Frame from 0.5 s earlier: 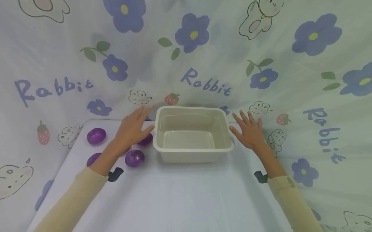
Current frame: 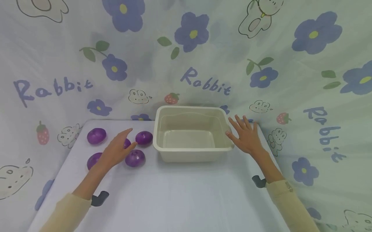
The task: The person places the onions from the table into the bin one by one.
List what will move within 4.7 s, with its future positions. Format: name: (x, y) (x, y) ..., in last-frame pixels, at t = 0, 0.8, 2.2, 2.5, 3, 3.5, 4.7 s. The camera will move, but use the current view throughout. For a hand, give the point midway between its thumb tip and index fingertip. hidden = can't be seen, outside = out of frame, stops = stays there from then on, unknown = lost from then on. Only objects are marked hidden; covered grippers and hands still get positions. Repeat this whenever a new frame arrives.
purple onion: (135, 159) (135, 159) (138, 155) (137, 145) (140, 124) (168, 112) (206, 118)
left hand: (127, 136) (125, 154) (129, 155) (128, 146) (133, 124) (160, 112) (200, 119)

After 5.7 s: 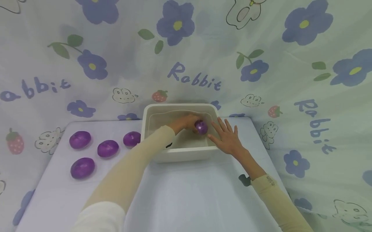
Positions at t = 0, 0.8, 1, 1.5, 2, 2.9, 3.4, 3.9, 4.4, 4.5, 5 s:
left hand: (194, 127) (194, 130) (194, 130) (194, 128) (193, 114) (104, 124) (71, 152) (68, 163) (74, 165) stops

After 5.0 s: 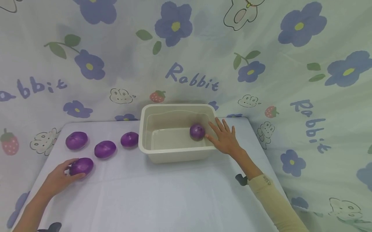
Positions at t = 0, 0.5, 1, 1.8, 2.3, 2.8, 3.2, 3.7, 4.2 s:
purple onion: (81, 168) (80, 165) (83, 148) (137, 110) (171, 104) (191, 113) (198, 123) (201, 133) (204, 139)
left hand: (72, 167) (71, 166) (74, 149) (128, 110) (165, 103) (186, 113) (193, 124) (196, 135) (197, 140)

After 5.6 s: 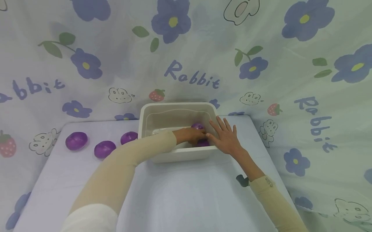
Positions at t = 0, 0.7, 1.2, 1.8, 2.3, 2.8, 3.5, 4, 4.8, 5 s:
purple onion: (105, 150) (105, 150) (105, 150) (105, 150) (105, 150) (105, 150) (98, 146) (108, 119) (174, 109) (180, 110)
left hand: (197, 145) (193, 136) (173, 116) (104, 122) (82, 143) (93, 148) (92, 145) (102, 120) (167, 108) (174, 110)

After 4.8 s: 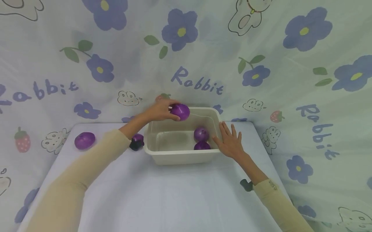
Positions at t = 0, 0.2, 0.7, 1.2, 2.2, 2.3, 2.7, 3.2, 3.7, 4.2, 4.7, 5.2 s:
purple onion: (180, 111) (186, 113) (191, 123) (190, 130) (188, 134) stops
left hand: (173, 111) (179, 113) (185, 123) (184, 130) (181, 134) (181, 134) (183, 134) (185, 118) (152, 106) (118, 129) (126, 136) (128, 138)

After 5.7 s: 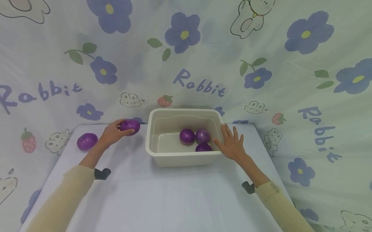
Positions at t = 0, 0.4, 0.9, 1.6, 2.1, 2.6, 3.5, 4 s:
purple onion: (130, 127) (140, 115) (169, 112) (189, 116) (193, 131) (193, 138) (193, 146) (191, 148)
left hand: (122, 125) (132, 114) (163, 111) (184, 115) (188, 130) (187, 138) (185, 147) (184, 150)

